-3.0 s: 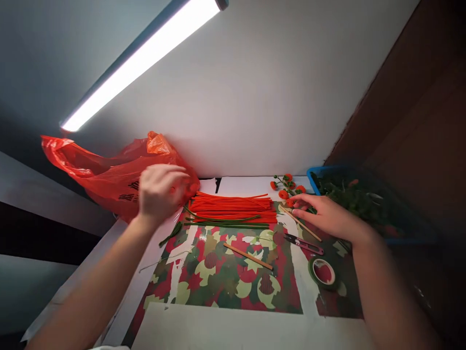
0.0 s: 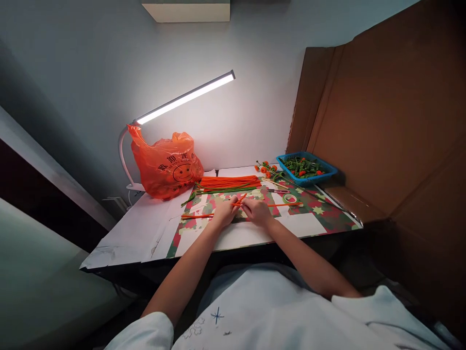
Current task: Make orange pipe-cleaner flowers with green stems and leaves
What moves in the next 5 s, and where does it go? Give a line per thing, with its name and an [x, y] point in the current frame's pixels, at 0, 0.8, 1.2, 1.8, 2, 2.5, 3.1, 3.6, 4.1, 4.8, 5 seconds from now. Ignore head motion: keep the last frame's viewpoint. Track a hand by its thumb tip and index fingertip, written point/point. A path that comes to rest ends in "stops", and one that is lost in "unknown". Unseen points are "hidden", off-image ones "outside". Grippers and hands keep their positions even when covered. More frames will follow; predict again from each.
orange pipe cleaner: [272, 205] [274, 210] [274, 210] [274, 210] [273, 210] [274, 210] stops

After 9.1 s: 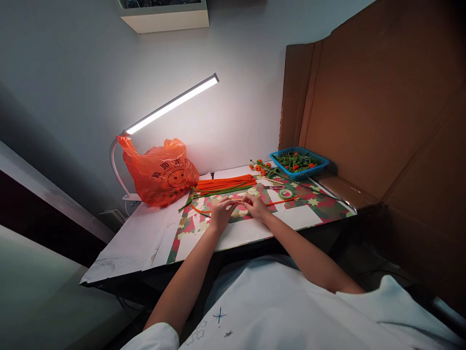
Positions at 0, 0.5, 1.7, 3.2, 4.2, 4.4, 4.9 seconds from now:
left hand: [237, 203]/[240, 204] [237, 205]/[240, 206] [241, 209]/[242, 210] [238, 205]/[236, 210] [238, 205]/[235, 211] [237, 204]/[233, 211] [234, 205]/[236, 208]

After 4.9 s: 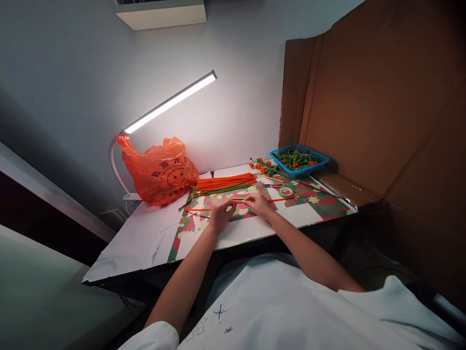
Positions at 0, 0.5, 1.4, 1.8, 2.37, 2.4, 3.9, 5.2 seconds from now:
orange pipe cleaner: [208, 210] [207, 211] [207, 210] [207, 210] [207, 206] [207, 206] [208, 215] [204, 201]
right hand: [243, 202]/[244, 204] [242, 202]/[243, 204] [244, 203]/[244, 205] [244, 203]/[244, 204] [243, 201]/[244, 206] [243, 201]/[244, 206] [243, 203]/[245, 207] [239, 212]/[240, 214]

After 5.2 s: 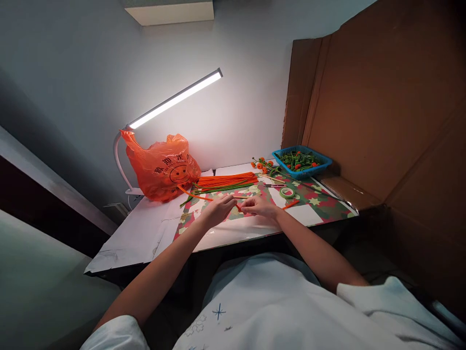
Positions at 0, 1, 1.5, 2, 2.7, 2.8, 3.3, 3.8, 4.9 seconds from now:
orange pipe cleaner: [205, 198] [199, 214] [205, 207] [206, 208] [204, 204] [203, 207] [203, 207] [200, 219] [199, 211]
orange pipe cleaner: [275, 209] [273, 205] [274, 206] [274, 207] [269, 198] [269, 198] [268, 197] [266, 193] [276, 224]
left hand: [233, 204]/[234, 209] [233, 207]/[233, 209] [232, 211]/[234, 213] [235, 210]/[234, 215] [233, 200]/[231, 202] [232, 199]/[232, 197] [232, 201]/[232, 203] [235, 215]/[230, 218] [233, 208]/[235, 208]
right hand: [240, 210]/[241, 213] [242, 207]/[242, 210] [242, 208]/[244, 212] [244, 211]/[243, 213] [241, 195]/[242, 199] [240, 195]/[243, 199] [239, 201]/[245, 204] [239, 209]/[244, 214] [241, 205]/[244, 213]

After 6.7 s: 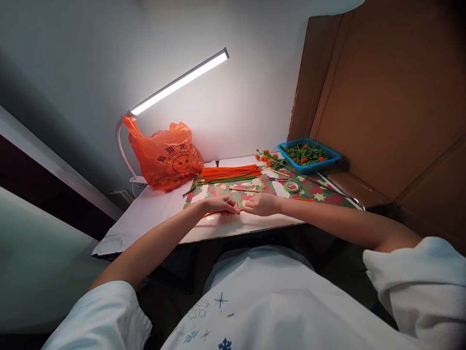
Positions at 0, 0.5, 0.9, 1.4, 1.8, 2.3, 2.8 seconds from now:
orange pipe cleaner: [206, 214] [199, 200] [202, 196] [202, 195] [203, 195] [245, 188] [243, 185]
orange pipe cleaner: [277, 206] [277, 204] [278, 204] [279, 200] [281, 199] [328, 178] [313, 178]
left hand: [241, 214]/[234, 216] [236, 199]/[238, 197] [235, 200]/[237, 202] [231, 202]/[236, 204] [237, 204]/[235, 208] [225, 190]/[225, 195] [221, 189]/[221, 193]
right hand: [249, 208]/[250, 212] [244, 199]/[247, 205] [245, 204]/[248, 208] [246, 208]/[247, 212] [250, 208]/[249, 212] [289, 185]/[294, 190] [305, 178]/[307, 184]

